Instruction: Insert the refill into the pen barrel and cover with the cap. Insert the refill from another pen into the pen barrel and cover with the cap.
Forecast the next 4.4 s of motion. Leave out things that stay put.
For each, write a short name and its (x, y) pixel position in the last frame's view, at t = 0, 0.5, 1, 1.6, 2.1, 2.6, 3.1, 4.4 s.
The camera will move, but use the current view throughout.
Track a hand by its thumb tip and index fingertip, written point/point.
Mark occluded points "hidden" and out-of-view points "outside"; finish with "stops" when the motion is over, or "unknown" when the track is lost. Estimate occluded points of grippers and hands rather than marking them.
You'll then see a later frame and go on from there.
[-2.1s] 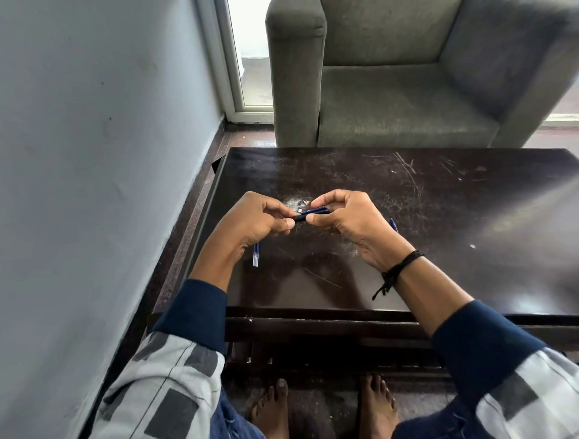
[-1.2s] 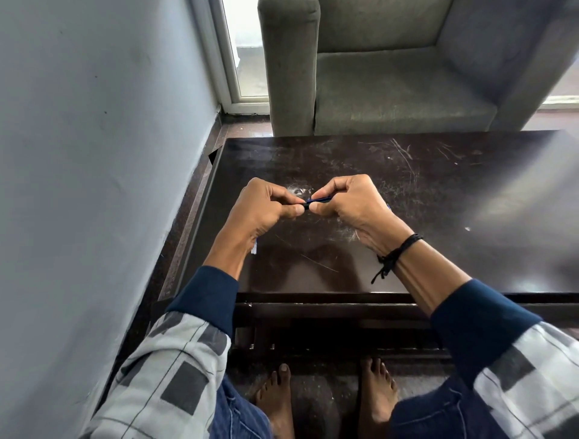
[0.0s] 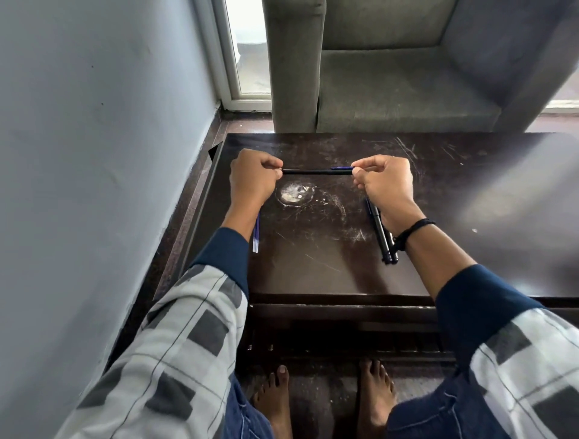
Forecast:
black pen barrel: (379, 234) (379, 234) (379, 234) (379, 234) (379, 234) (374, 235) (350, 231) (331, 206)
black pen cap: (369, 207) (369, 207) (369, 207) (369, 207) (369, 207) (358, 211) (332, 219) (310, 202)
left hand: (281, 172)/(283, 162) (275, 174)/(281, 170) (277, 178)/(276, 169) (296, 182)/(295, 172) (295, 195)/(296, 189) (298, 184)/(298, 178) (312, 191)/(311, 186) (310, 202)/(309, 198)
right hand: (358, 172)/(354, 169) (344, 173)/(340, 171) (354, 175)/(349, 173) (375, 207)/(374, 203) (383, 231)/(383, 224) (378, 235)/(369, 232) (353, 234)/(341, 219) (318, 202)/(326, 214)

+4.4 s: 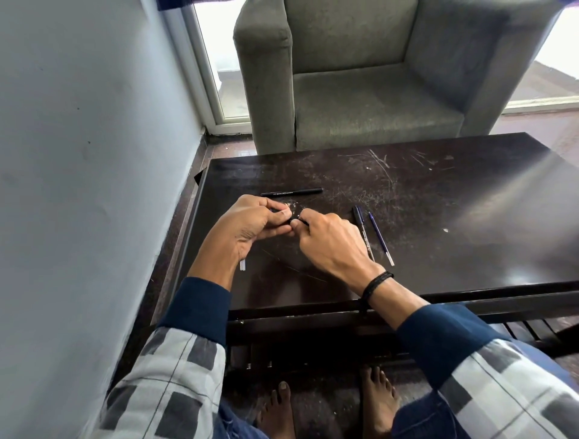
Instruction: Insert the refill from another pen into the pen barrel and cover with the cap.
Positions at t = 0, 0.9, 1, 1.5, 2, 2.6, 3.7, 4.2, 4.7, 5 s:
black pen barrel: (302, 221) (309, 225) (313, 220) (321, 226) (316, 218) (305, 207) (293, 222) stops
black pen cap: (288, 218) (270, 214) (275, 221) (294, 247) (284, 247) stops
blue and black pen tip section: hidden (290, 220) (302, 216) (323, 187) (331, 180) (322, 193) (317, 199) (316, 199) (322, 195) (324, 194)
left hand: (289, 218)/(288, 214) (270, 216)/(273, 211) (269, 220)/(271, 217) (290, 245)/(293, 238) (294, 227)/(296, 230) (307, 213)/(303, 216) (311, 205)/(315, 214) stops
right hand: (295, 218)/(304, 228) (300, 224)/(302, 223) (306, 222)/(310, 221) (318, 195)/(320, 202) (319, 187)/(323, 191) (324, 179)/(322, 196) (321, 190)/(313, 200) (321, 193)/(318, 200) (312, 191)/(315, 201) (313, 195)/(317, 200)

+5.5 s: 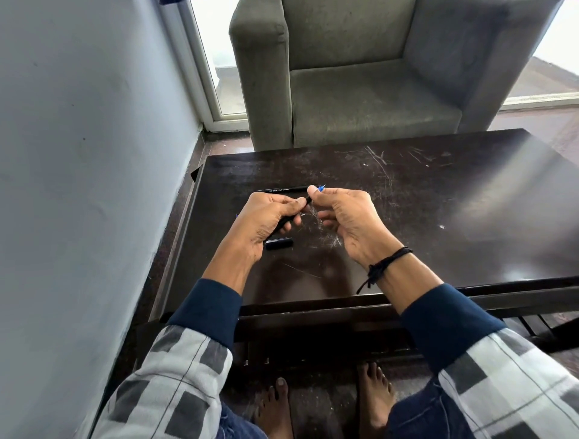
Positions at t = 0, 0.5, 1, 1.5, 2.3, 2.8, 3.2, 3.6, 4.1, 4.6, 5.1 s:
blue and black pen tip section: (318, 191) (321, 191) (319, 190) (319, 191) (319, 192) (318, 194) (318, 195) (320, 193) (322, 196) (315, 197) (314, 202)
right hand: (307, 189)/(311, 196) (309, 191)/(313, 197) (312, 192)/(317, 186) (307, 192)/(317, 185) (310, 197)/(321, 182) (312, 191)/(321, 183) (312, 189)/(319, 186) (313, 189)/(319, 187) (316, 198)/(319, 186) (315, 187)/(321, 187) (316, 194)/(319, 189)

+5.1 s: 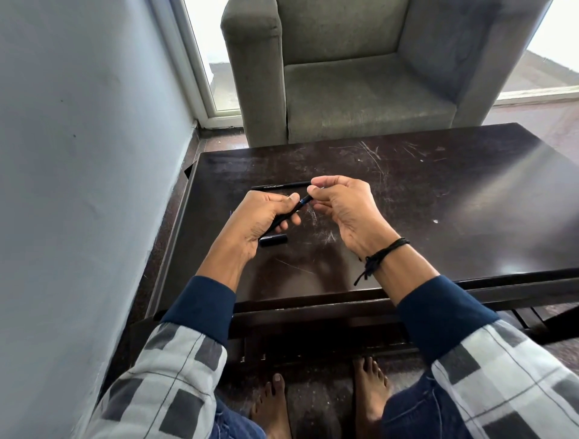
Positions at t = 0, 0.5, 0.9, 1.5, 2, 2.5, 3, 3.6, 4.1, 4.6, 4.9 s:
black pen barrel: (281, 218) (282, 217) (281, 217) (280, 218) (281, 218) (280, 218) (279, 219) (281, 218) (280, 219) (273, 208) (276, 210)
blue and black pen tip section: (308, 198) (307, 197) (306, 197) (305, 201) (306, 199) (306, 198) (303, 201) (306, 200) (311, 197) (338, 193) (320, 230)
left hand: (298, 196)/(304, 208) (296, 196)/(306, 209) (297, 197)/(304, 209) (298, 198)/(305, 209) (297, 197)/(305, 209) (296, 196)/(306, 209) (298, 197)/(306, 209) (297, 196)/(305, 208) (299, 203)/(304, 205) (288, 193)/(294, 195) (290, 193)/(296, 194)
right hand: (309, 189)/(312, 185) (306, 188)/(310, 183) (305, 189)/(310, 182) (312, 200)/(313, 179) (310, 194)/(313, 177) (306, 189)/(314, 177) (311, 196)/(313, 179) (316, 197)/(314, 178) (318, 194)/(319, 179) (341, 191)/(357, 167) (321, 219)/(322, 188)

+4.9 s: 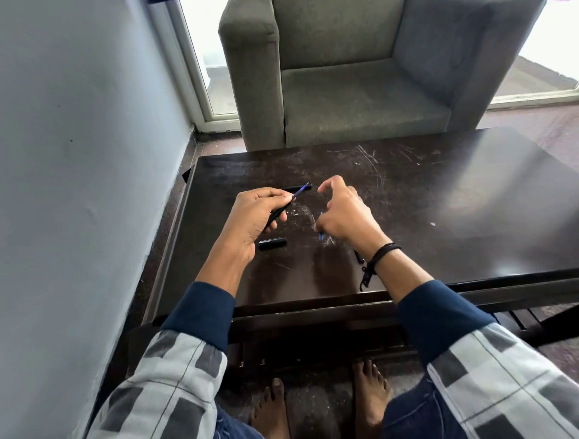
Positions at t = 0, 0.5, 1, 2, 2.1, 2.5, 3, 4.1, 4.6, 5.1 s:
black pen barrel: (275, 214) (272, 211) (273, 210) (280, 216) (280, 217) (282, 217) (270, 210) (216, 200) (204, 199) (208, 199)
blue ink refill: (301, 189) (284, 188) (283, 186) (305, 186) (304, 187) (312, 184) (363, 172) (353, 233) stops
blue ink refill: hidden hidden hidden (229, 219) (229, 219) (229, 219) (229, 219) (229, 219) (229, 219) (231, 242)
left hand: (289, 197)/(295, 198) (285, 193)/(292, 194) (286, 193)/(293, 194) (293, 197)/(298, 203) (293, 197)/(298, 203) (295, 197)/(301, 204) (282, 190)/(288, 198) (231, 171)/(234, 176) (217, 171)/(221, 176) (222, 172)/(226, 176)
right hand: (320, 223)/(321, 192) (323, 232)/(316, 214) (308, 186)/(305, 188) (304, 186)/(309, 192) (302, 188)/(306, 194) (314, 182)/(318, 188) (362, 178)/(368, 190) (340, 214)/(341, 217) (241, 259)/(223, 256) (245, 264)/(232, 264)

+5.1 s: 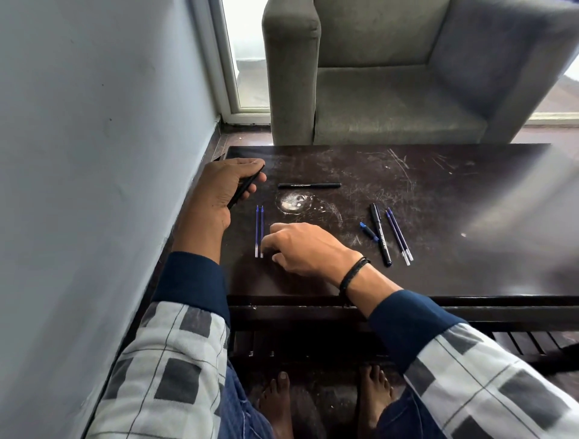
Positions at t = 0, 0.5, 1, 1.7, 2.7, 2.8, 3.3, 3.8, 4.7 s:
black pen barrel: (244, 186) (244, 186) (243, 189) (268, 211) (270, 215) (270, 215) (269, 215) (271, 214) (290, 208)
blue ink refill: (262, 231) (279, 227) (293, 202) (334, 183) (327, 187) (322, 189) (315, 193) (311, 197) (304, 204)
left hand: (262, 161)/(263, 166) (261, 160)/(263, 165) (262, 166)/(265, 168) (292, 198)/(301, 197) (293, 207)/(298, 210) (291, 207)/(296, 209) (293, 206)/(297, 206) (294, 207)/(297, 208) (295, 217)/(301, 206)
right hand: (273, 254)/(260, 253) (282, 246)/(270, 251) (285, 219)/(272, 214) (310, 197)/(310, 190) (317, 202)/(302, 189) (326, 196)/(311, 184) (327, 196)/(311, 184) (324, 199)/(310, 187) (313, 205)/(304, 198)

